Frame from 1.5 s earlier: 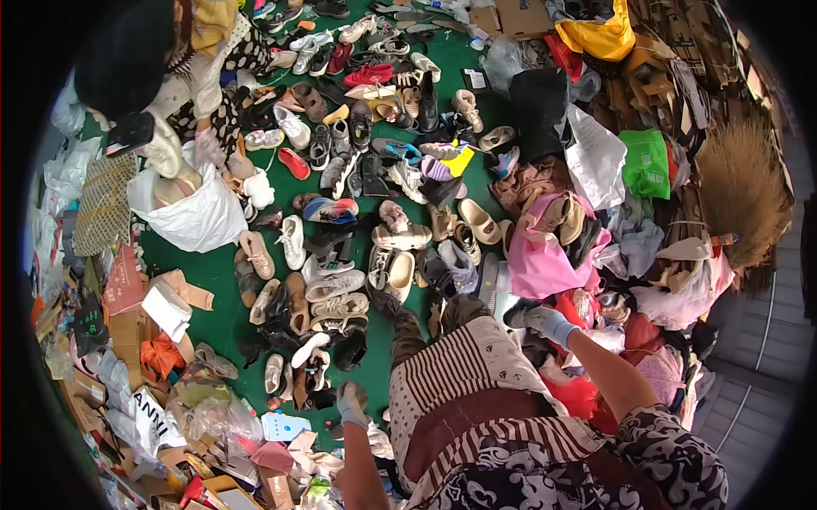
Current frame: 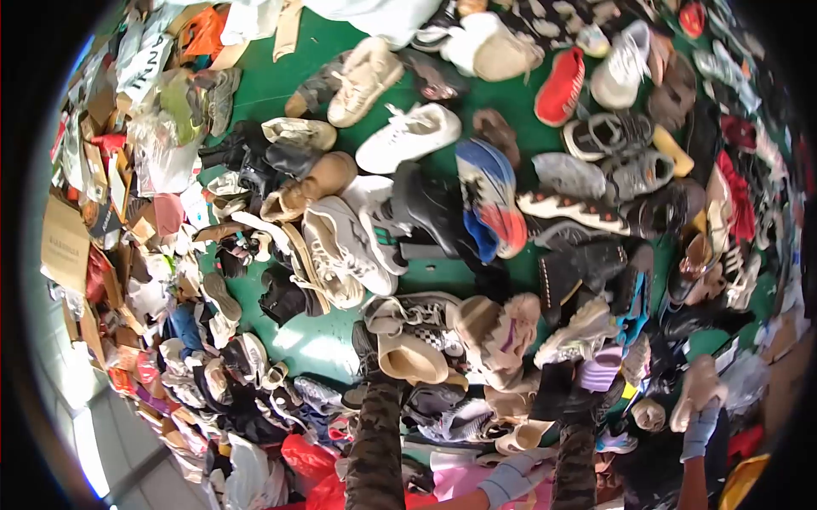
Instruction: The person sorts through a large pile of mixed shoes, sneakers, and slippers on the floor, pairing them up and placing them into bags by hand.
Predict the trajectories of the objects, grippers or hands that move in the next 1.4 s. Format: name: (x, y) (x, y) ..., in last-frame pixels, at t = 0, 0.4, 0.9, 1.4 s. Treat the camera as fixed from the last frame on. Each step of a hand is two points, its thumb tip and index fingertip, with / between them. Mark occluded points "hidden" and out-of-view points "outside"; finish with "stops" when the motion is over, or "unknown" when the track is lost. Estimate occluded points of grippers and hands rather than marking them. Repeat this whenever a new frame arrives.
pale pink lace-up sneaker: (698, 389) (409, 188) (366, 103) (391, 108)
left hand: (552, 470)/(554, 452) (472, 424)/(477, 406) (400, 379)/(407, 361) (379, 398)/(394, 376)
right hand: (697, 404)/(710, 392) (459, 153)/(465, 155) (351, 69)/(338, 52) (356, 114)/(359, 83)

